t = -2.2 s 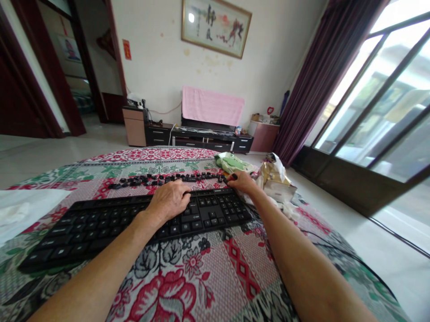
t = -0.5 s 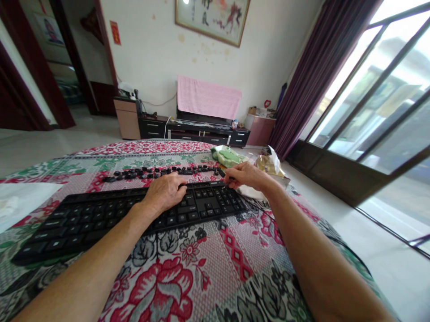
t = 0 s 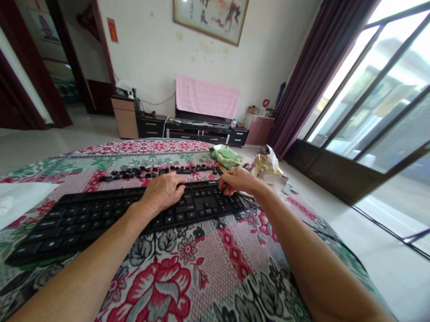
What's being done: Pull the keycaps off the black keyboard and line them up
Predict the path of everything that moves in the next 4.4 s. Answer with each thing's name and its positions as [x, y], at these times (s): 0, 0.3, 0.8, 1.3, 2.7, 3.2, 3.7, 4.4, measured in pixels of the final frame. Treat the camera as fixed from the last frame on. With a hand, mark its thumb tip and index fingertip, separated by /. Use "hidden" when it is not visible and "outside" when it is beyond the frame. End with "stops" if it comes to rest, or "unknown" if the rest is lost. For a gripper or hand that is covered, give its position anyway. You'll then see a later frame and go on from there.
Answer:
black-handled wire keycap puller: [221, 174] [221, 174] [221, 174] [217, 174] [209, 178] [223, 176] [234, 174] [227, 177]
left hand: [183, 185]/[184, 185] [183, 185]/[184, 185] [183, 185]/[184, 185] [183, 186]/[184, 185] [197, 188]/[194, 193] [192, 232]/[191, 194] [188, 222]/[190, 191] [189, 222]/[191, 192]
right hand: [222, 181]/[221, 188] [222, 181]/[221, 186] [221, 177]/[218, 179] [219, 176]/[216, 178] [199, 180]/[200, 180] unknown

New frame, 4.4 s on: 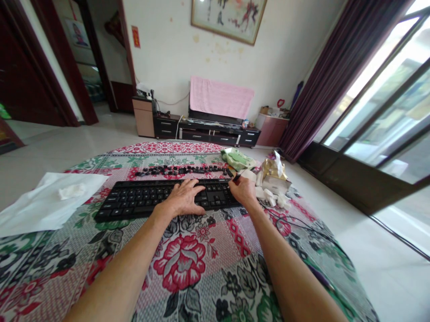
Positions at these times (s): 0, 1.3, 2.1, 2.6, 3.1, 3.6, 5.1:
black-handled wire keycap puller: [236, 178] [241, 177] [230, 166] [228, 164] [227, 163] [213, 169] [212, 171]
left hand: [204, 213]/[205, 189] [204, 213]/[205, 190] [204, 212]/[205, 189] [204, 212]/[205, 189] [204, 212]/[205, 189] [203, 184]/[202, 173] [197, 185]/[195, 183]
right hand: [232, 181]/[231, 184] [235, 179]/[234, 185] [225, 168]/[225, 172] [223, 167]/[223, 171] [223, 168]/[223, 171] [207, 172]/[205, 175] [206, 177]/[202, 175]

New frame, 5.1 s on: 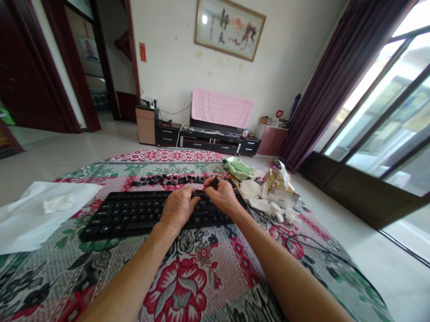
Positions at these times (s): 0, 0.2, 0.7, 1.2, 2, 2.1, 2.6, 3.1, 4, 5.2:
black-handled wire keycap puller: [214, 182] [210, 189] [219, 180] [228, 174] [239, 169] [241, 171] [235, 183] [231, 189] [236, 189] [218, 190]
black keycap: [196, 191] [195, 195] [205, 187] [222, 181] hidden hidden hidden hidden hidden hidden
black keycap: hidden hidden hidden hidden hidden hidden hidden hidden [226, 202] [205, 199]
left hand: [197, 198]/[195, 195] [198, 197]/[202, 191] [197, 199]/[203, 184] [200, 202]/[205, 190] [200, 200]/[204, 193] [200, 199]/[204, 194] [199, 199]/[203, 195] [199, 200]/[203, 196] [199, 202]/[202, 199] [203, 202]/[202, 202]
right hand: [208, 189]/[203, 186] [201, 196]/[195, 196] [209, 186]/[209, 191] [225, 180]/[228, 181] [232, 173]/[235, 177] [234, 173]/[233, 178] [230, 188]/[229, 192] [227, 192]/[228, 195] [230, 192]/[228, 196] [216, 192]/[208, 190]

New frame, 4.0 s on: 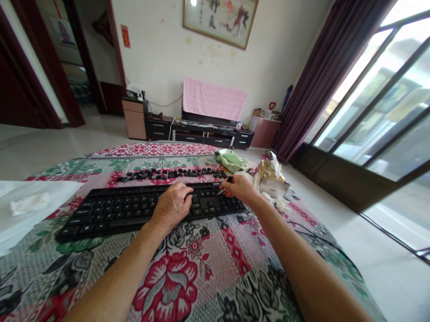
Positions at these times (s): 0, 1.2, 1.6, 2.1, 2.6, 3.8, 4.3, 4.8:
black-handled wire keycap puller: [228, 181] [209, 181] [207, 185] [203, 174] [214, 165] [224, 172] [225, 176] [222, 180]
black keycap: [218, 194] [196, 191] [193, 194] [190, 185] [210, 173] hidden hidden hidden
left hand: [190, 195]/[193, 192] [194, 195]/[193, 195] [192, 196]/[200, 181] [190, 190]/[194, 171] [188, 189]/[193, 177] [187, 190]/[193, 182] stops
right hand: [222, 184]/[220, 188] [206, 184]/[198, 182] [193, 195]/[196, 194] [194, 183]/[196, 187] [211, 171]/[214, 172] [218, 178]/[218, 175] [219, 183]/[218, 180] [220, 188]/[215, 186]

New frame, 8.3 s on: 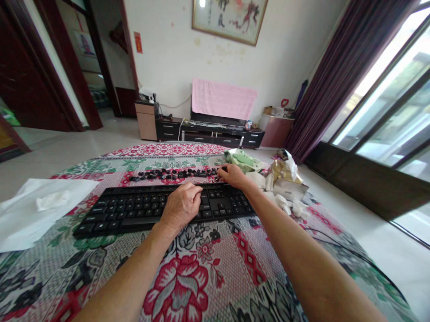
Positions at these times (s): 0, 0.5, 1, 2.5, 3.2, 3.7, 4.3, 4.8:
black-handled wire keycap puller: [224, 168] [224, 167] [226, 167] [226, 167] [227, 177] [224, 182] [229, 179] [224, 166]
black keycap: hidden hidden hidden hidden hidden [219, 195] [222, 194] [217, 175]
right hand: [218, 172]/[218, 175] [217, 171]/[219, 176] [220, 169]/[222, 174] [219, 168]/[219, 171] [220, 180]/[220, 185] [218, 184]/[218, 190] [224, 181]/[223, 184] [217, 167]/[217, 170]

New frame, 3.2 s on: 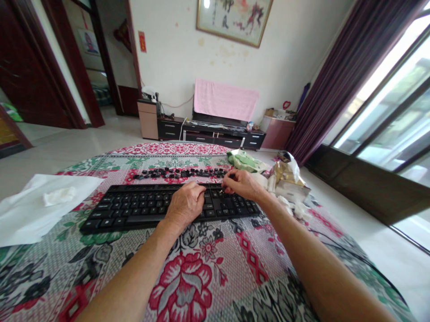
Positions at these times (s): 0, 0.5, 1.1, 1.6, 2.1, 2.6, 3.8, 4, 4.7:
black-handled wire keycap puller: [231, 177] [228, 182] [233, 179] [227, 166] [223, 166] [222, 168] [222, 181] [223, 183] [226, 179]
black keycap: hidden [222, 195] [225, 194] [221, 174] [216, 174] [215, 176] hidden hidden hidden
right hand: [223, 179]/[224, 185] [221, 184]/[221, 190] [227, 181]/[227, 184] [221, 167]/[220, 170] [217, 167]/[217, 172] [216, 171]/[215, 173] [217, 185]/[215, 188] [216, 187]/[214, 189] [218, 180]/[219, 185]

